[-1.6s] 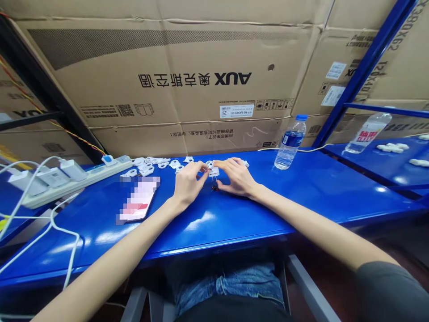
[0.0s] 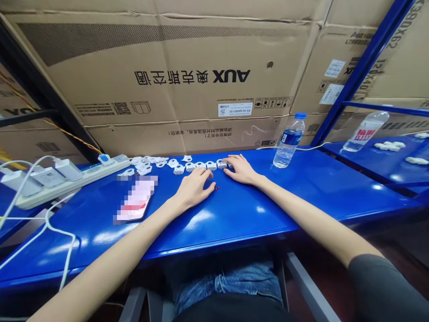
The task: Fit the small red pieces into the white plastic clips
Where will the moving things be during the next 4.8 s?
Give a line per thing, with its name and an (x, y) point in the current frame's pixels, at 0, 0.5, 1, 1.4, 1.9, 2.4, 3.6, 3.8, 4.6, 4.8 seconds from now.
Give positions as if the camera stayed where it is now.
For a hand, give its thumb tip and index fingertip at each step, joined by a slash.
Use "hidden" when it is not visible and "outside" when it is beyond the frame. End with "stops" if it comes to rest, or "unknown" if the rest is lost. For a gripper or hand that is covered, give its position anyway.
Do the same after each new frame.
white plastic clip: (211, 165) (211, 165) (211, 165) (213, 172) (213, 174) (211, 168) (214, 160) (213, 161) (210, 165) (210, 165)
left hand: (214, 182)/(212, 180) (212, 188)/(212, 186) (211, 187)/(210, 190) (212, 182)/(211, 185) (208, 170)/(207, 174) (209, 166)/(207, 170) (206, 174)/(205, 176) (209, 183)/(208, 185) (209, 188)/(209, 189) (208, 187)/(208, 189)
right hand: (225, 170)/(221, 162) (224, 170)/(222, 164) (217, 174)/(212, 167) (217, 177)/(213, 174) (218, 180)/(215, 178) (218, 175)/(215, 173) (218, 168)/(216, 165) (217, 165)/(215, 162) (215, 167)/(214, 164) (214, 167)/(211, 162)

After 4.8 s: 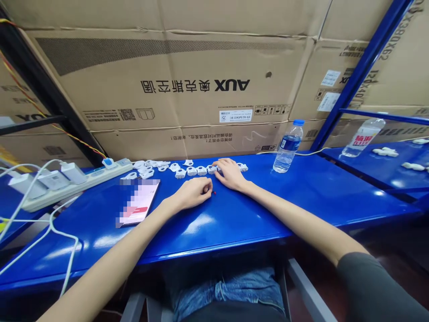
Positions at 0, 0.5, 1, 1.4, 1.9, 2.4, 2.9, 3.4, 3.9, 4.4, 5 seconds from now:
left hand: (209, 192)/(209, 194) (206, 190)/(208, 193) (207, 188)/(206, 191) (206, 180)/(205, 184) (202, 183)/(205, 181) (205, 178)/(204, 176) (203, 170)/(197, 168) (202, 171)/(195, 172) (201, 171)/(196, 171) (207, 165)/(201, 172) (203, 180)/(198, 184)
right hand: (215, 171)/(212, 167) (202, 175)/(201, 171) (205, 174)/(202, 167) (214, 179)/(210, 173) (213, 180)/(210, 174) (213, 179)/(209, 172) (211, 177)/(206, 171) (210, 178)/(205, 172) (210, 178)/(205, 173) (209, 179)/(203, 173) (206, 174)/(205, 168)

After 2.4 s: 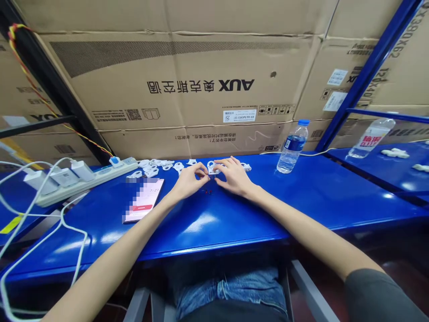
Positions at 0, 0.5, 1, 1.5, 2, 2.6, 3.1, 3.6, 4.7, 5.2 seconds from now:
white plastic clip: (212, 167) (208, 166) (207, 166) (207, 166) (207, 166) (207, 166) (203, 169) (204, 169) hidden hidden
white plastic clip: (194, 170) (194, 170) (194, 170) (194, 170) (194, 170) (194, 170) (194, 170) (194, 170) hidden (202, 167)
left hand: (208, 177)/(208, 175) (207, 169)/(201, 167) (206, 170)/(199, 171) (204, 171)/(200, 170) (210, 165)/(204, 171) (206, 179)/(201, 183) (208, 194)/(205, 189) (208, 194)/(204, 190) (198, 175)/(196, 177) (196, 163)/(196, 164)
right hand: (216, 178)/(212, 171) (214, 176)/(210, 170) (214, 177)/(208, 171) (214, 177)/(208, 172) (213, 179)/(207, 172) (209, 173)/(209, 168) (206, 173)/(205, 169) (207, 174)/(206, 170) (194, 170)/(193, 166) (208, 174)/(204, 172)

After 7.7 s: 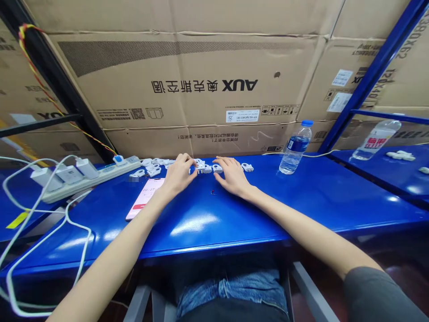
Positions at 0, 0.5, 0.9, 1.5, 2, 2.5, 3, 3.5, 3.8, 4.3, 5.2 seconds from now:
white plastic clip: hidden hidden hidden (185, 171) (199, 157) (212, 161) (219, 156) (220, 156) (215, 162) (210, 165) (210, 164)
small red piece: (212, 192) (212, 192) (212, 192) (212, 192) (212, 192) (212, 192) (210, 183) (207, 174) (206, 169) (207, 167) hidden
left hand: (196, 169)/(196, 167) (193, 172)/(192, 172) (190, 171)/(192, 170) (180, 173)/(181, 172) (196, 162)/(196, 162) (210, 168)/(210, 166) (215, 185)/(207, 187) (211, 188)/(209, 188) (206, 169)/(207, 170) (206, 166)/(210, 167) (208, 166)/(208, 166)
right hand: (216, 173)/(213, 163) (215, 179)/(212, 168) (212, 178)/(209, 169) (214, 178)/(212, 167) (220, 166)/(218, 154) (218, 169)/(214, 163) (225, 164)/(223, 160) (225, 165)/(223, 161) (221, 169)/(218, 165) (217, 172)/(214, 169) (216, 171)/(213, 169)

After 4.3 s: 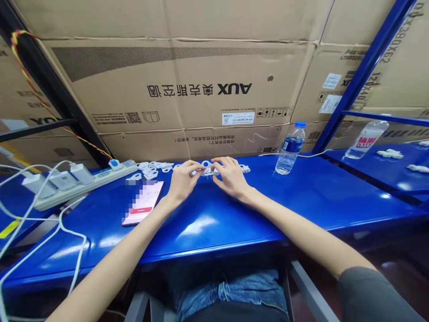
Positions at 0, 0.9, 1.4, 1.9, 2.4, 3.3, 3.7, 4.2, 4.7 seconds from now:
white plastic clip: (207, 167) (207, 167) (206, 167) (207, 168) (182, 171) (182, 174) stops
left hand: (203, 169)/(207, 170) (205, 168)/(205, 169) (201, 168)/(202, 168) (203, 175)/(205, 173) (179, 172)/(181, 173) (184, 178)/(182, 168) (209, 195)/(200, 178) (214, 208)/(208, 192) (190, 178)/(190, 170)
right hand: (214, 174)/(211, 171) (213, 174)/(210, 171) (213, 173)/(211, 171) (212, 174)/(211, 172) (213, 176)/(211, 173) (219, 177)/(219, 169) (227, 192)/(232, 175) (221, 201)/(228, 187) (266, 171)/(258, 153)

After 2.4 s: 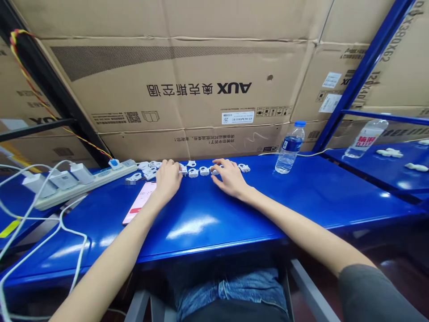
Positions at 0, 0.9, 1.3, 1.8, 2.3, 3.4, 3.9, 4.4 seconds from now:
left hand: (179, 172)/(181, 172) (184, 177)/(182, 167) (208, 194)/(200, 177) (214, 207)/(208, 191) (190, 177)/(189, 169) (199, 167)/(194, 153) (212, 216)/(208, 196) (211, 217)/(208, 198)
right hand: (213, 176)/(211, 172) (219, 176)/(219, 169) (227, 191)/(232, 174) (221, 200)/(228, 186) (266, 170)/(258, 152) (249, 164)/(241, 158) (216, 206)/(220, 188) (225, 194)/(225, 177)

